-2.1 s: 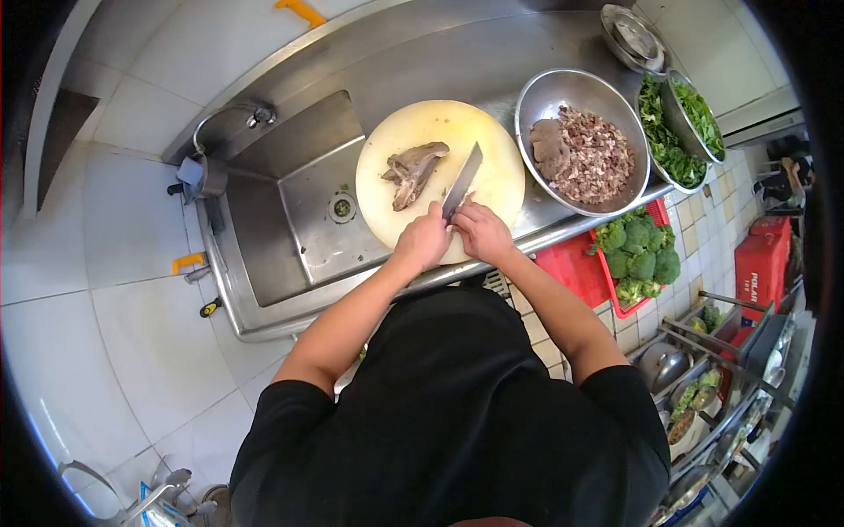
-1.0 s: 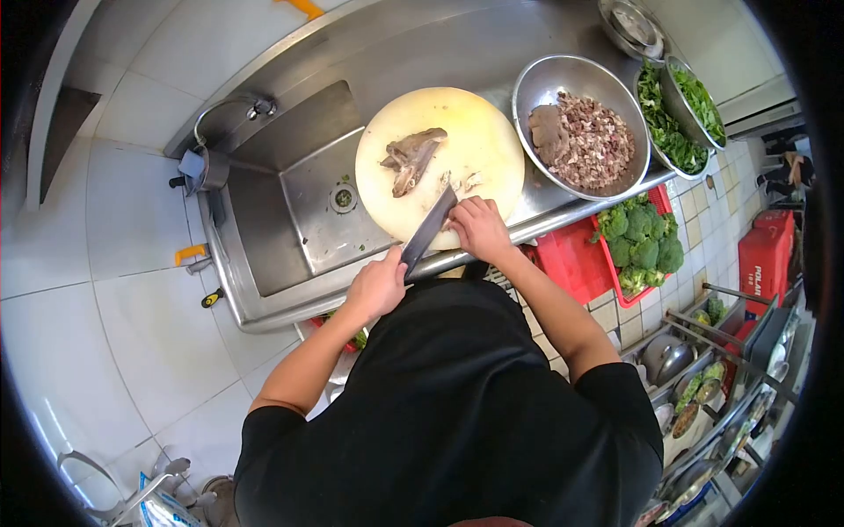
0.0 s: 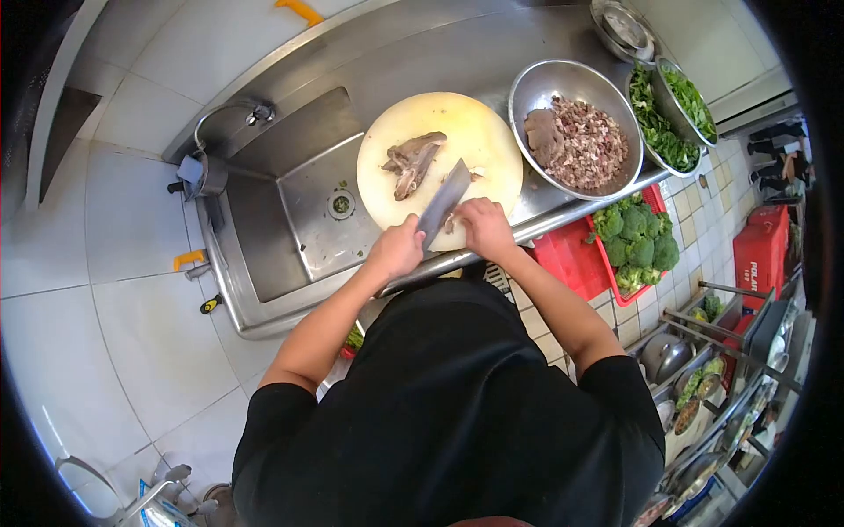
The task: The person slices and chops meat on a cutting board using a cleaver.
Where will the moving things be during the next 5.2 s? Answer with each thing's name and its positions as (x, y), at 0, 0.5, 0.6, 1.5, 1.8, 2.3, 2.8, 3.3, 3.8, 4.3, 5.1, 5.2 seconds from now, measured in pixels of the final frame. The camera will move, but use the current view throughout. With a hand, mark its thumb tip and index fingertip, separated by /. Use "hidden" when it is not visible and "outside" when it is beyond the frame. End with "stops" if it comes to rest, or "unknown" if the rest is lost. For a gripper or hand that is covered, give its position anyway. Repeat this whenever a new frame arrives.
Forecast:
steel cleaver with wooden handle: (442, 206) (439, 241) (431, 235) (437, 236) (431, 209) (402, 192) (406, 196) (415, 201) (427, 194) (420, 213) (419, 202) (415, 202)
bunch of small cut meat pieces: (454, 213) (447, 194) (447, 194) (450, 202) (457, 217) (438, 209) (433, 208) (431, 212) (434, 214) (436, 211) (437, 214) (433, 208)
left hand: (421, 234)/(410, 229) (411, 266)/(402, 261) (409, 262)/(400, 257) (412, 266)/(403, 259) (411, 239)/(402, 236) (380, 232)/(372, 226) (383, 244)/(378, 231) (398, 243)/(391, 238) (415, 231)/(405, 225) (407, 253)/(397, 251) (404, 242)/(395, 234) (400, 243)/(392, 236)
right hand: (466, 222)/(459, 210) (479, 170)/(480, 165) (480, 186)/(478, 183) (476, 226)/(468, 224) (467, 224)/(464, 209) (432, 221)/(445, 202) (427, 219)/(432, 196) (433, 215)/(435, 206) (437, 215)/(438, 207) (440, 219)/(440, 205) (432, 220)/(438, 205) (422, 224)/(434, 204)

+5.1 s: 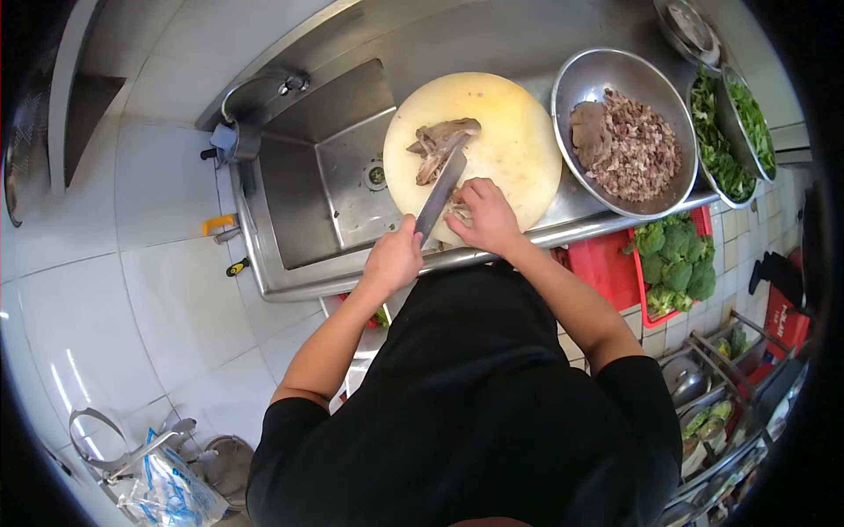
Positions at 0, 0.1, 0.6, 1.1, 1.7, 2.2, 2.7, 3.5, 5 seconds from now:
steel cleaver with wooden handle: (439, 195) (436, 194) (429, 195) (430, 200) (438, 204) (451, 206) (456, 191) (461, 198) (460, 225)
left hand: (418, 236)/(411, 226) (414, 237)/(407, 228) (407, 236)/(398, 231) (411, 241)/(403, 236) (418, 244)/(409, 239) (429, 248)/(420, 243) (434, 230)/(426, 220) (436, 238)/(428, 230) (434, 256)/(426, 244)
right hand: (451, 216)/(460, 200) (440, 218)/(457, 198) (457, 220)/(466, 197) (453, 218)/(455, 206) (461, 213)/(466, 203) (465, 206)/(467, 201) (472, 208)/(472, 203) (477, 216)/(478, 205) (489, 215)/(489, 211)

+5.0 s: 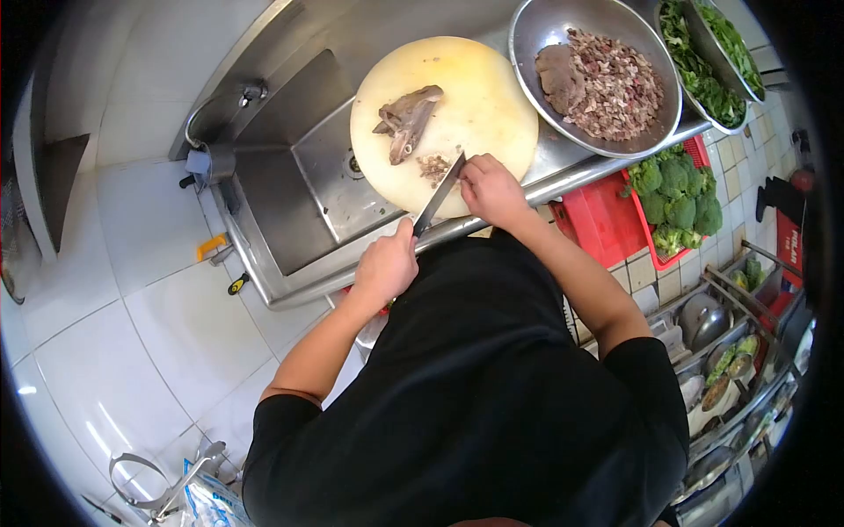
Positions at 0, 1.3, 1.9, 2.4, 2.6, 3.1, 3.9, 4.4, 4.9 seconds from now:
steel cleaver with wooden handle: (438, 198) (460, 198) (471, 184) (441, 180) (407, 180) (396, 185) (518, 140) (462, 83) (399, 223)
bunch of small cut meat pieces: (437, 170) (437, 170) (437, 170) (437, 170) (448, 171) (444, 164) (566, 76) hidden hidden
left hand: (417, 235)/(407, 225) (441, 240)/(430, 233) (452, 228)/(440, 219) (425, 226)/(414, 221) (391, 218)/(383, 212) (383, 210)/(388, 207) (527, 173)/(523, 158) (453, 140)/(456, 136) (393, 249)/(394, 243)
right hand: (466, 182)/(466, 177) (482, 190)/(482, 184) (494, 191)/(493, 188) (495, 200)/(495, 185) (466, 207)/(486, 160) (423, 179)/(446, 142) (559, 76)/(577, 65) (664, 7)/(661, 3) (432, 125)/(405, 112)

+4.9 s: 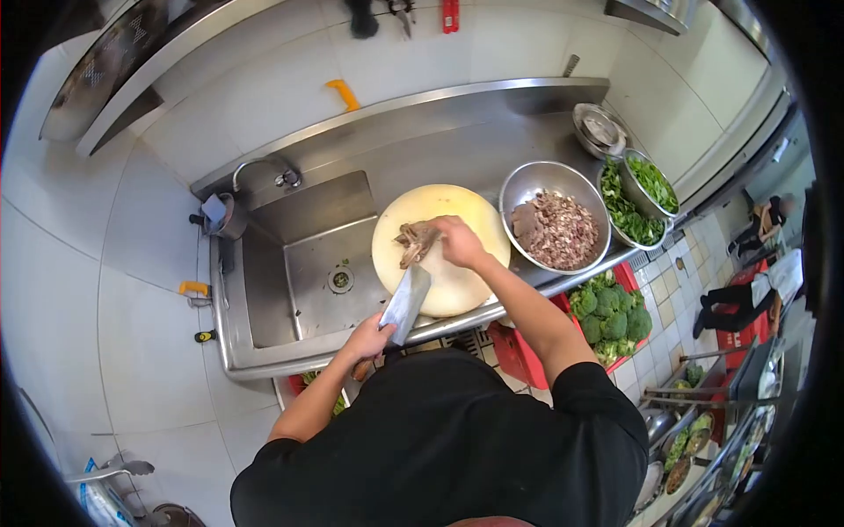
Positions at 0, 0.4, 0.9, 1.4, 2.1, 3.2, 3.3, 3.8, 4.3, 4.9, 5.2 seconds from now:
steel cleaver with wooden handle: (404, 307) (375, 315) (377, 275) (391, 260) (390, 258) (420, 264) (405, 260) (392, 264) (385, 264) (400, 260) (396, 272)
large chunk of cooked meat: (417, 241) (422, 249) (438, 267) (435, 268) (444, 269) (445, 264) (439, 264) (445, 272) (430, 257) stops
left hand: (396, 325)/(393, 325) (366, 338)/(366, 335) (362, 303)/(359, 298) (374, 287)/(370, 278) (378, 289)/(371, 281) (400, 299)/(398, 291) (391, 292)/(387, 286) (379, 282)/(381, 285) (377, 283)/(380, 285) (389, 274)/(392, 281) (385, 285)/(389, 292)
right hand: (445, 239)/(430, 226) (433, 256)/(428, 243) (457, 272)/(448, 241) (446, 267)/(431, 249) (459, 260)/(449, 253) (439, 262)/(462, 245) (432, 269)/(455, 247) (443, 249)/(429, 232) (411, 275)/(430, 243) (422, 260)/(439, 235) (419, 266)/(434, 240)

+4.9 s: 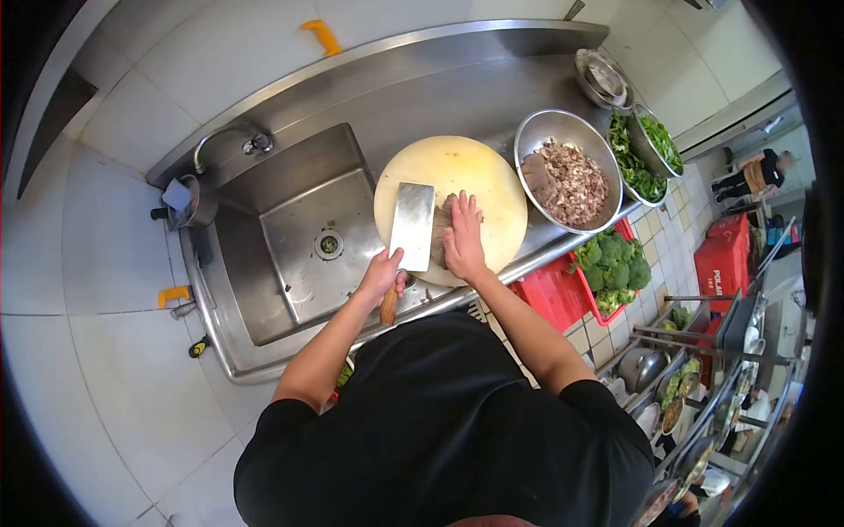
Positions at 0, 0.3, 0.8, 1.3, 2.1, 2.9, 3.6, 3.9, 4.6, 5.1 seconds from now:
steel cleaver with wooden handle: (411, 231) (408, 244) (416, 224) (423, 222) (419, 252) (438, 216) (428, 245) (437, 231) (427, 245) (423, 258)
left hand: (402, 248)/(405, 255) (399, 262)/(403, 267) (408, 243)/(411, 250) (414, 243)/(415, 251) (413, 275)/(414, 281) (435, 240)/(432, 249) (431, 268)/(426, 262) (437, 261)/(428, 254) (429, 279)/(422, 268) (424, 293)/(413, 282)
right hand: (442, 231)/(457, 200) (435, 236)/(450, 205) (437, 234)/(447, 203) (434, 235)/(451, 202) stops

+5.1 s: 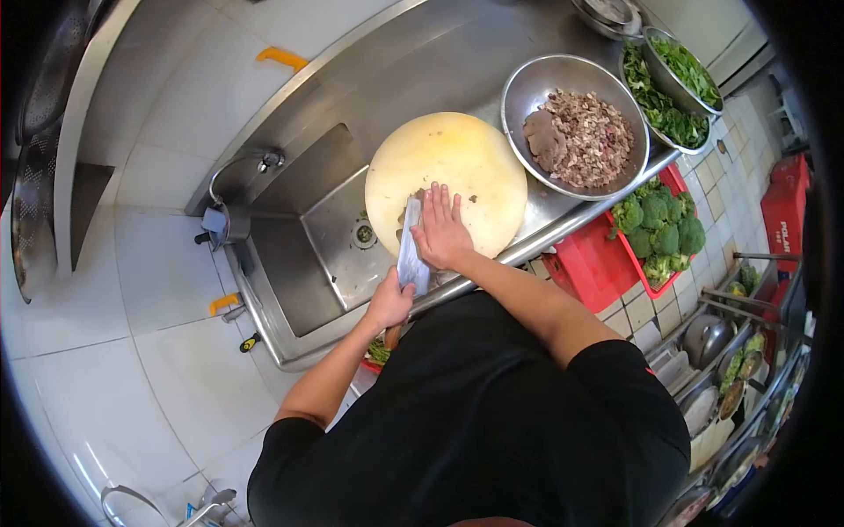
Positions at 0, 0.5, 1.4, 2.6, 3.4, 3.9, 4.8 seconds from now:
steel cleaver with wooden handle: (411, 249) (415, 240) (416, 255) (432, 229) (370, 253) (382, 217) (391, 206)
flat slice of cooked meat: hidden hidden hidden (484, 211) (479, 193) (482, 200) (482, 200)
left hand: (413, 284)/(406, 274) (416, 275)/(410, 264) (414, 287)/(403, 279) (429, 260)/(423, 253) (370, 277)/(372, 270) (377, 235)/(383, 234) (380, 227)/(386, 226)
right hand: (415, 229)/(431, 193) (418, 222)/(434, 188) (426, 228)/(440, 192) (474, 193)/(481, 199) (483, 203)/(501, 191) (410, 224)/(420, 193) (412, 213)/(423, 185)

